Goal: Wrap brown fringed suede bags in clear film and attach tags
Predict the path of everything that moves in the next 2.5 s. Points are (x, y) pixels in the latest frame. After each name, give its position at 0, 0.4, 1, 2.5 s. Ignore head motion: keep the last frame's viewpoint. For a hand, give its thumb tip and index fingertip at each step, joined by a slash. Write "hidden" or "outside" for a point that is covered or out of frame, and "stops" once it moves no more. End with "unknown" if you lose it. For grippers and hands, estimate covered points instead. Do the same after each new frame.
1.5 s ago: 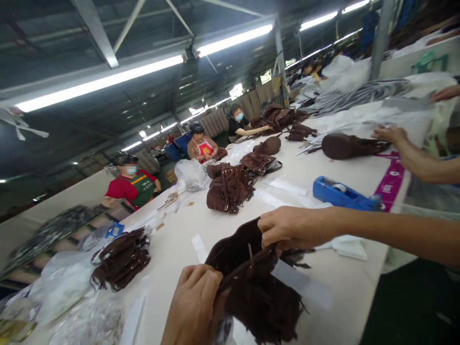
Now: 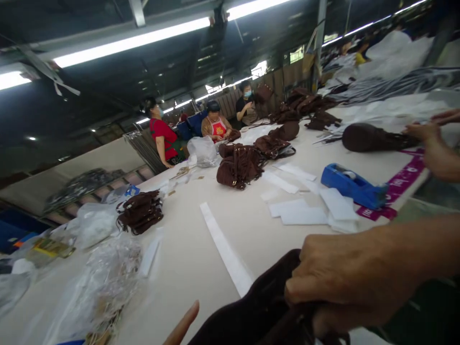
brown fringed suede bag: (262, 311) (251, 315) (231, 284) outside
right hand: (331, 338)/(305, 314) (297, 299)/(282, 279) (277, 285)/(268, 279) outside

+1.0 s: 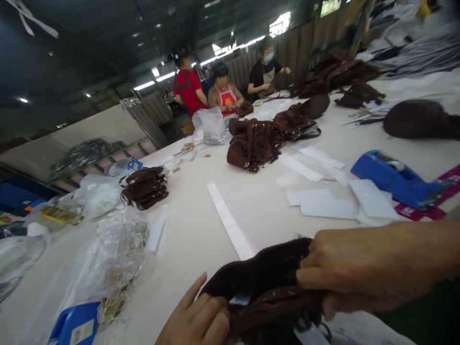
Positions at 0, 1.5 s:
brown fringed suede bag: (264, 295) outside
left hand: (227, 318)/(228, 322) outside
right hand: (336, 311)/(319, 299) outside

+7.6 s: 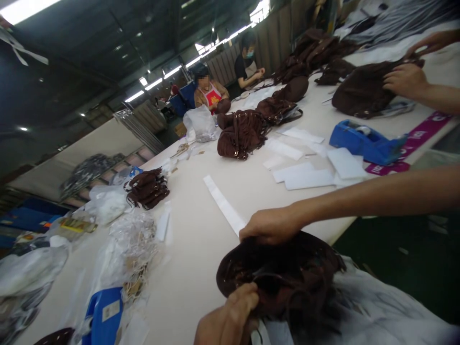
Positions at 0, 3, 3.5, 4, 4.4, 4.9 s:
brown fringed suede bag: (282, 283) hidden hidden (207, 257) (234, 254) (242, 247)
right hand: (261, 243)/(248, 249) (286, 174)/(284, 161) (300, 164)/(297, 153) (231, 230)/(215, 229) (248, 221)/(235, 223) (235, 215)/(233, 208)

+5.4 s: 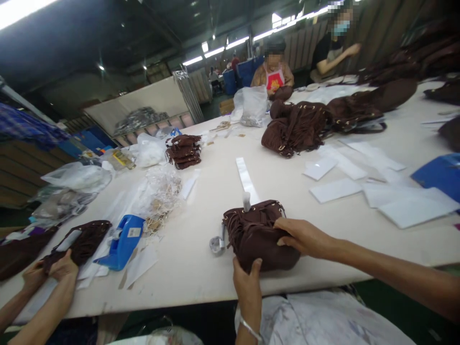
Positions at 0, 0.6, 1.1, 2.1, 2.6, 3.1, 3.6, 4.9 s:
left hand: (258, 258)/(247, 252) (254, 257)/(245, 246) (256, 256)/(250, 251) (262, 243)/(266, 228) (233, 237)/(234, 226) (228, 241)/(229, 242) (231, 226)/(232, 224) (222, 223)/(225, 218)
right hand: (283, 239)/(281, 237) (286, 252)/(282, 231) (282, 242)/(282, 239) (281, 240)/(270, 231) (277, 243)/(271, 228) (282, 240)/(290, 224) (270, 212)/(272, 199) (272, 209)/(269, 207)

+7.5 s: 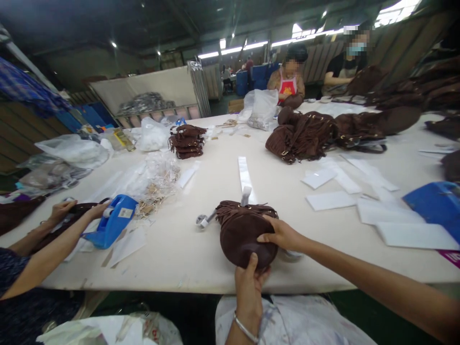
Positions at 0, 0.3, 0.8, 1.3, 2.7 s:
left hand: (254, 254)/(251, 249) (253, 248)/(249, 247) (235, 239)/(244, 250) (228, 243)/(237, 241) (239, 254)/(248, 251)
right hand: (260, 238)/(257, 226) (259, 233)/(256, 210) (258, 234)/(255, 225) (250, 233)/(245, 232) (257, 263)/(245, 248)

